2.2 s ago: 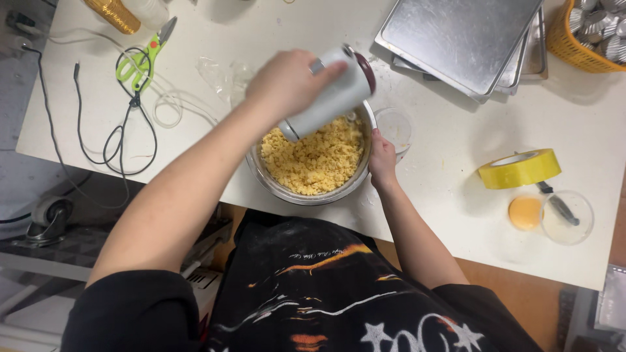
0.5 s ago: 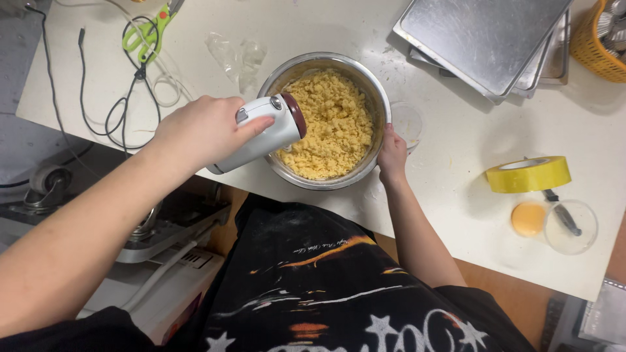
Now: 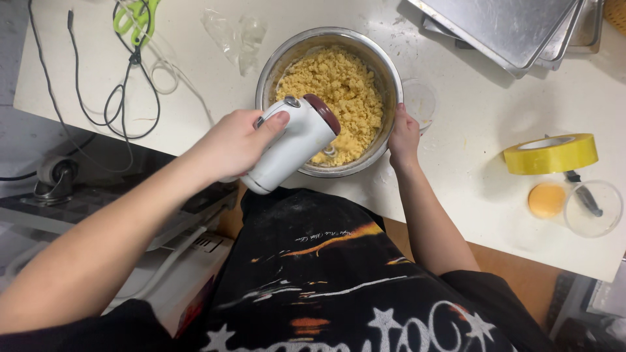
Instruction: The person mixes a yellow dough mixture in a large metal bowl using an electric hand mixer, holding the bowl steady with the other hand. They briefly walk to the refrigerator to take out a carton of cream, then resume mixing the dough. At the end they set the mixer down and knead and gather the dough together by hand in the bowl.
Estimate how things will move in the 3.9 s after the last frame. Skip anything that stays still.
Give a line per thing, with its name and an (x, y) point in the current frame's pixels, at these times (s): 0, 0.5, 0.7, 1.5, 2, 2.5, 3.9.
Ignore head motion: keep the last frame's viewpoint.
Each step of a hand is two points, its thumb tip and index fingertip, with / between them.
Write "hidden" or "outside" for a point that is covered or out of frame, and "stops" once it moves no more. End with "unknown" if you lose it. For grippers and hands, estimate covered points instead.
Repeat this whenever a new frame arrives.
white electric hand mixer: (291, 143) (253, 137) (260, 155) (323, 60) (268, 122) (313, 120) (374, 163)
left hand: (286, 119)/(277, 142) (255, 141)/(228, 155) (253, 141)/(241, 160) (326, 36)/(299, 44) (276, 111)/(250, 125) (317, 98)/(292, 112) (357, 186)/(368, 156)
right hand: (401, 98)/(382, 114) (401, 99)/(380, 108) (401, 97)/(379, 109) (408, 86)/(386, 100) (400, 94)/(380, 101) (396, 97)/(376, 108) (394, 177)/(389, 165)

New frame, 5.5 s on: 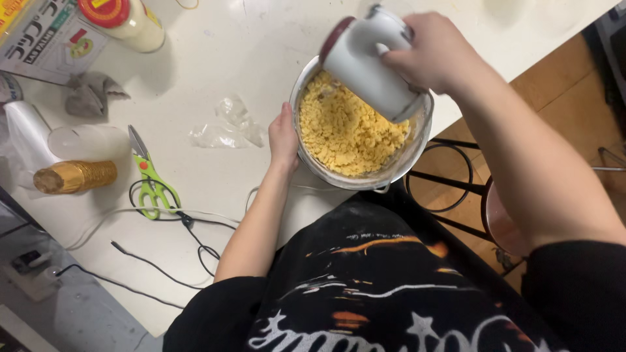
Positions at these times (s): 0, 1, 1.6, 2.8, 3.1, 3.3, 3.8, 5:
white electric hand mixer: (374, 66) hidden (333, 68) (339, 86) (345, 114) (358, 109) (359, 141) (379, 151)
large metal bowl of yellow dough: (360, 119) (348, 116) (349, 115) (348, 119) (348, 113) (350, 113) (344, 116) (343, 115)
left hand: (285, 104)/(303, 111) (272, 109)/(291, 110) (271, 111)/(291, 114) (270, 114)/(290, 119) (272, 114)/(292, 121) (273, 115)/(294, 123) (266, 109)/(287, 116) (265, 121)/(286, 124)

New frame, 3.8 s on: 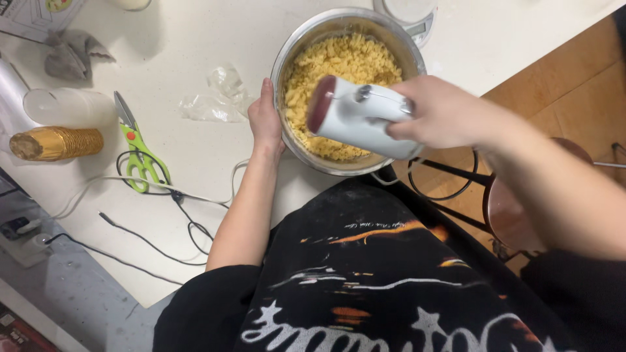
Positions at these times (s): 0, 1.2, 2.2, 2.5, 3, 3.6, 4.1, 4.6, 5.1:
white electric hand mixer: (364, 118) (385, 131) (411, 45) (413, 57) (378, 58) (420, 97) (404, 113) (359, 91) (436, 44)
large metal bowl of yellow dough: (349, 92) (349, 90) (362, 72) (368, 59) (370, 69) (351, 82) (351, 81) (355, 77) (359, 76)
left hand: (265, 81)/(288, 89) (264, 94)/(287, 98) (288, 87)/(307, 96) (287, 79)/(306, 93) (284, 83)/(311, 89) (266, 95)/(290, 93) (265, 95)/(288, 92) (271, 91)/(297, 94) (276, 88)/(301, 93)
right hand: (392, 126)/(380, 112) (416, 146)/(415, 136) (438, 60)/(440, 48) (435, 76)/(430, 63) (405, 70)/(405, 59) (442, 105)/(440, 96) (431, 126)/(428, 120) (390, 103)/(392, 94) (465, 46)/(468, 34)

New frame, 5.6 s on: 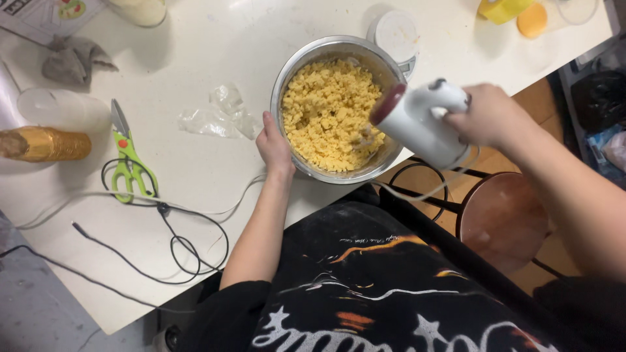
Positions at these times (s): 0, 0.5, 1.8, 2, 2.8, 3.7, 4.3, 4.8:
white electric hand mixer: (423, 123) (366, 98) (428, 131) (432, 126) (410, 139) (420, 96) (351, 90) (424, 110)
left hand: (264, 114)/(287, 119) (264, 105)/(287, 109) (262, 114)/(285, 122) (262, 115)/(286, 122) (263, 115)/(286, 126) (262, 120)/(283, 127) (261, 116)/(286, 121) (260, 126)/(282, 123)
right hand: (445, 118)/(447, 118) (392, 106)/(395, 94) (449, 133)/(448, 124) (449, 131)/(449, 124) (434, 151)/(430, 146) (443, 94)/(446, 88) (371, 82)/(382, 79) (450, 109)/(457, 103)

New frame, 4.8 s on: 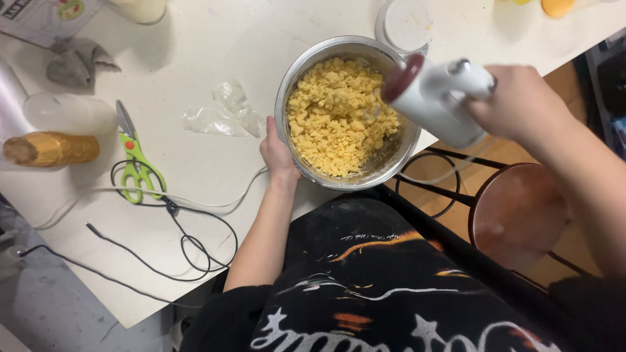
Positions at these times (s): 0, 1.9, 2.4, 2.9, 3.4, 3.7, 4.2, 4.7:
white electric hand mixer: (438, 101) hidden (352, 105) (329, 59) (395, 81) (346, 76) (394, 105) (410, 111)
large metal bowl of yellow dough: (348, 112) (337, 86) (333, 79) (331, 78) (331, 79) (332, 76) (342, 103) (343, 100)
left hand: (267, 119)/(290, 116) (256, 80)/(274, 84) (250, 86)/(272, 88) (249, 85)/(271, 84) (249, 85)/(271, 86) (251, 85)/(272, 86) (265, 114)/(284, 113) (265, 111)/(285, 111)

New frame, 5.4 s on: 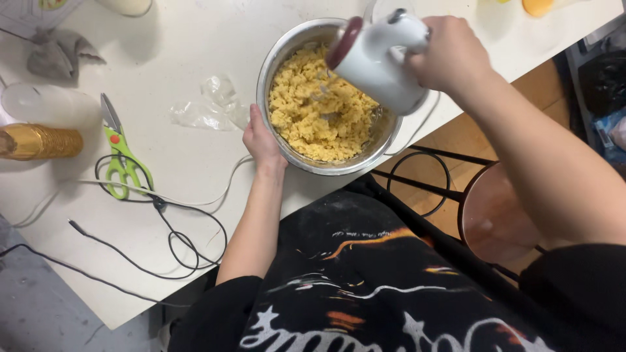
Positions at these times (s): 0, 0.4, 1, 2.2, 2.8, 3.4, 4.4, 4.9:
white electric hand mixer: (379, 63) (420, 95) (325, 72) (394, 76) (368, 110) (356, 99) (365, 100) (354, 87)
large metal bowl of yellow dough: (331, 97) (328, 99) (327, 82) (331, 94) (321, 82) (323, 81) (321, 78) (323, 75)
left hand: (249, 108)/(270, 105) (249, 111)/(270, 108) (249, 99)/(272, 100) (256, 112)/(279, 117) (246, 110)/(268, 109) (247, 111)/(270, 108) (246, 105)/(268, 102) (243, 100)/(267, 97)
right hand: (409, 60)/(414, 54) (447, 95)/(454, 86) (351, 80)/(348, 69) (414, 74)/(420, 64) (397, 116)/(394, 106) (384, 113)/(378, 104) (382, 104)/(381, 97) (383, 88)/(385, 83)

